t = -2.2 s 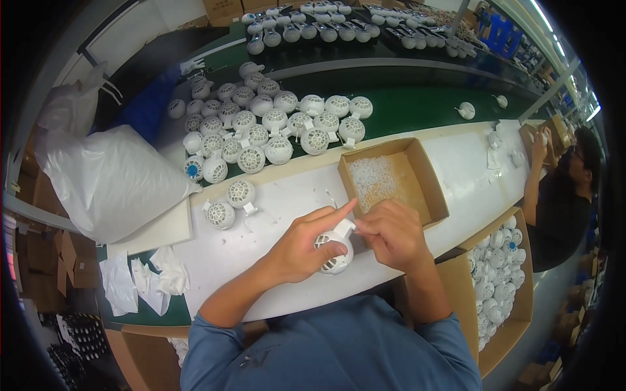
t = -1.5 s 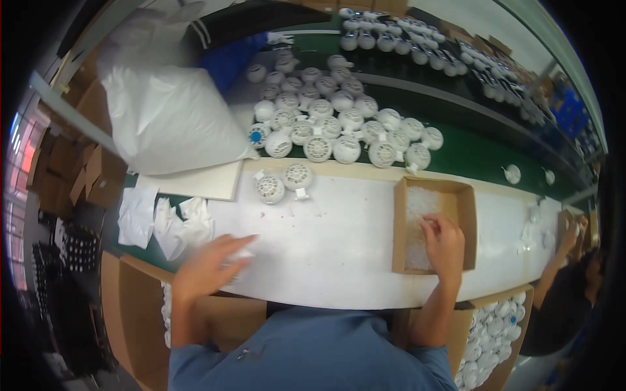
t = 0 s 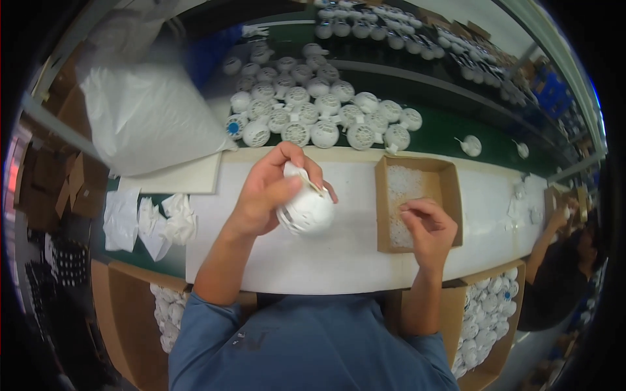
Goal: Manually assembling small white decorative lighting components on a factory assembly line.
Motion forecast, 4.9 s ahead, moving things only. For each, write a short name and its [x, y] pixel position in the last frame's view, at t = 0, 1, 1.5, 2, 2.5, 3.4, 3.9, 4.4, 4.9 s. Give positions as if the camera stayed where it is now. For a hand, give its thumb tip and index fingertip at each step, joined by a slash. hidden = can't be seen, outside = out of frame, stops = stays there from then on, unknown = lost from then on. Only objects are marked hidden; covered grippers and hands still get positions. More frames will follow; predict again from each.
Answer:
white ball lamp with grille: [305, 207] [353, 228] [360, 241] [358, 252] [368, 246] [375, 255] [369, 266] [357, 219] [355, 213]
left hand: [291, 181]/[303, 160] [375, 226]/[375, 216] [374, 236]/[392, 203] [380, 224]/[396, 210] [388, 235]/[394, 201] [379, 283]/[395, 233] [379, 240]/[405, 224] [361, 190]/[369, 196] [356, 181]/[358, 191]
right hand: [403, 214]/[406, 201] [379, 223]/[383, 210] [375, 233]/[379, 220] [388, 233]/[395, 226] [389, 239]/[394, 226] [372, 257]/[372, 240] [400, 222]/[397, 207] [402, 215]/[406, 215] [392, 213]/[394, 205]

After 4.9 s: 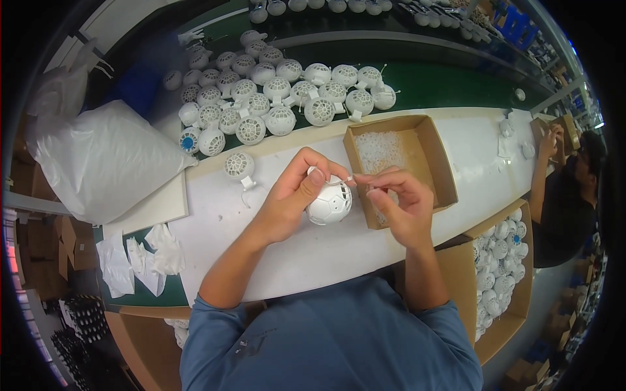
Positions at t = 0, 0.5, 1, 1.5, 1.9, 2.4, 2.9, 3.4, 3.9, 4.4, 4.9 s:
white ball lamp with grille: [329, 200] [331, 208] [333, 196] [343, 199] [339, 204] [344, 214] [347, 215] [354, 242] [363, 257] [206, 266] hidden
left hand: [318, 167]/[325, 175] [330, 179]/[333, 190] [333, 177]/[337, 171] [348, 184]/[341, 138] [366, 230]/[347, 150] [368, 247]/[362, 162] [368, 243]/[367, 168] [372, 283]/[370, 182] [390, 264]/[376, 202] [225, 267]/[210, 238] [170, 273]/[162, 255]
right hand: [372, 187]/[372, 179] [355, 199]/[355, 186] [350, 198]/[355, 186] [361, 186]/[366, 178] [354, 196]/[361, 187] [359, 203]/[362, 196] [366, 210]/[369, 199] [373, 221]/[378, 220] [386, 235]/[390, 231] [384, 184]/[385, 174] [388, 184]/[391, 181]

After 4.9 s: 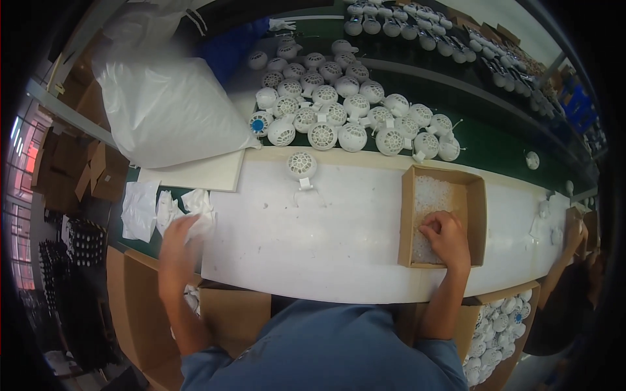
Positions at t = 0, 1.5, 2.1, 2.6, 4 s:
white ball lamp with grille: [301, 165] [350, 193] [352, 196] [353, 202] [366, 250]
left hand: [196, 238]/[195, 218] [368, 191]/[373, 181] [371, 195]/[375, 186] [380, 202]/[381, 191] [375, 237]/[400, 205]
right hand: [427, 229]/[431, 227] [402, 218]/[405, 206] [400, 208]/[402, 199] [390, 219]/[394, 211] [383, 243]/[387, 233]

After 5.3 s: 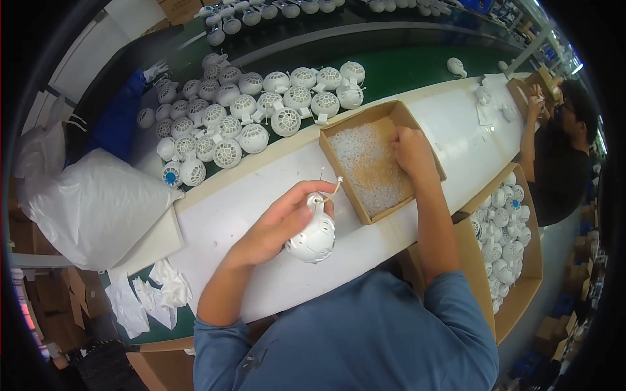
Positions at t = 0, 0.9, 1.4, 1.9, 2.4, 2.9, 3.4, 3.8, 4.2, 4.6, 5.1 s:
white ball lamp with grille: [310, 237] [302, 225] [305, 207] [314, 220] [318, 224] [316, 224] [221, 272] hidden hidden hidden hidden
shallow cardboard parts box: [381, 160] [381, 160] [381, 160] [381, 160] [381, 160] [381, 160] [381, 160] [381, 160] [403, 165] [406, 171] [406, 171]
white ball lamp with grille: [455, 66] [455, 66] [455, 66] [455, 66] [455, 66] [455, 66] [455, 66] [455, 66] [455, 66] [455, 66] [346, 80]
left hand: [307, 208]/[332, 192] [318, 204]/[314, 209] [320, 198]/[317, 178] [336, 221]/[317, 156] [339, 227]/[321, 166] [335, 230]/[322, 163] [236, 269]/[230, 263] [192, 359]/[184, 353] [199, 293]/[190, 272] [187, 195]/[178, 172] [210, 181]/[195, 150]
right hand: [394, 141]/[395, 141] [347, 191]/[338, 182] [328, 198]/[325, 189] [335, 197]/[332, 187] [348, 205]/[338, 198] [366, 185]/[360, 169] [370, 173]/[374, 169] [374, 174]/[379, 171] [410, 170]/[414, 168] [391, 117]/[394, 104] [347, 93]/[344, 65]

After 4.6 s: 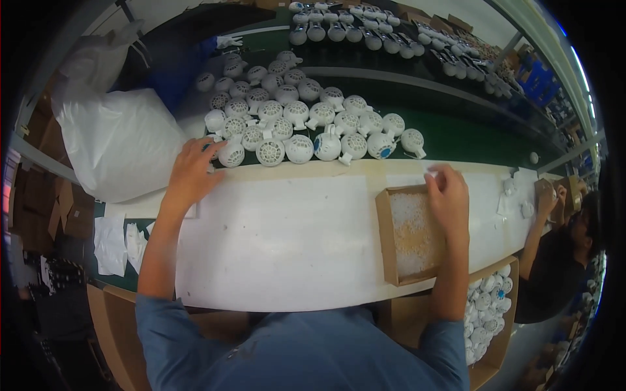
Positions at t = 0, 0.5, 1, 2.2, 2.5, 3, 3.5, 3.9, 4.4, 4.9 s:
white ball lamp with grille: [413, 141] [405, 135] [318, 227] [341, 236] stops
white ball lamp with grille: [231, 153] [237, 149] [247, 162] [270, 244] [278, 244] [282, 248] stops
white ball lamp with blue cap: hidden hidden hidden [278, 204] [259, 273] stops
white ball lamp with grille: [271, 152] [271, 152] [271, 152] [270, 171] [261, 197] [261, 197] [248, 208] [207, 254] stops
white ball lamp with grille: [299, 149] [299, 149] [299, 149] [298, 165] [288, 192] [288, 192] [299, 204] [315, 243] stops
white ball lamp with blue cap: [327, 147] [327, 147] [327, 147] [315, 154] [278, 222] stops
white ball lamp with grille: [353, 146] [353, 146] [353, 146] [344, 170] [318, 191] stops
white ball lamp with grille: hidden hidden hidden [285, 136] [285, 136] [280, 154] [262, 179] [216, 226] stops
white ball lamp with grille: hidden hidden hidden [321, 114] [308, 115] [309, 150] [299, 173] [249, 241] stops
white ball lamp with grille: hidden hidden hidden [293, 112] [293, 112] [293, 112] [277, 152] [287, 208] stops
white ball lamp with grille: hidden hidden hidden hidden hidden [350, 146] [329, 144] [329, 144] [335, 172] [326, 188]
white ball lamp with grille: hidden hidden hidden hidden hidden hidden [317, 111] [317, 111] [283, 176] [268, 206]
white ball lamp with grille: hidden hidden hidden hidden hidden hidden [341, 120] [313, 111] [305, 155] [297, 184]
left hand: [219, 171]/[220, 147] [244, 168]/[242, 133] [251, 180]/[249, 153] [290, 216]/[283, 198] [311, 281]/[316, 273] [332, 283]/[332, 282] [342, 277]/[345, 265] [344, 278]/[347, 262] [343, 277]/[346, 265] [332, 273]/[341, 256]
right hand: [427, 180]/[434, 170] [396, 141]/[403, 115] [317, 244]/[308, 211] [310, 150]/[305, 136] [299, 130]/[302, 109] [297, 137]/[298, 128] [272, 143]/[270, 137] [314, 112]/[313, 91] [307, 154]/[299, 147] [276, 160]/[277, 137]

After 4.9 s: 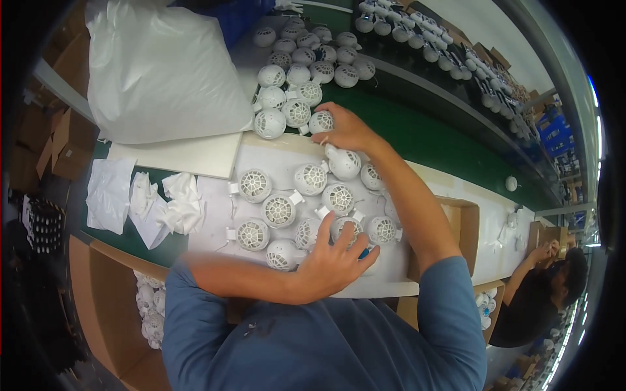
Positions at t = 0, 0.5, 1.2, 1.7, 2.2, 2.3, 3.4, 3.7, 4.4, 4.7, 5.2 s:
white ball lamp with blue cap: [365, 256] [364, 258] [390, 250] [381, 139] [346, 179] [348, 182] [363, 194] [365, 195] [360, 228] [357, 253] [362, 243]
white ball lamp with grille: [321, 123] [276, 159] stops
left hand: [357, 262]/[371, 246] [356, 268]/[371, 257] [384, 274]/[401, 244] [399, 188]/[378, 111] [370, 163]/[369, 155] [374, 171]/[370, 170] [390, 218]/[380, 210] [391, 216]/[383, 208] [389, 244]/[415, 190] [391, 255]/[415, 202] [386, 284]/[414, 180]
right hand: [316, 136]/[320, 114] [350, 155]/[341, 134] [413, 237]/[415, 231] [421, 227]/[426, 215] [415, 230]/[414, 225] [414, 231]/[414, 227] [397, 227]/[406, 212] [391, 227]/[398, 212] [385, 238]/[391, 225] [400, 239]/[407, 236] [383, 256]/[394, 234]

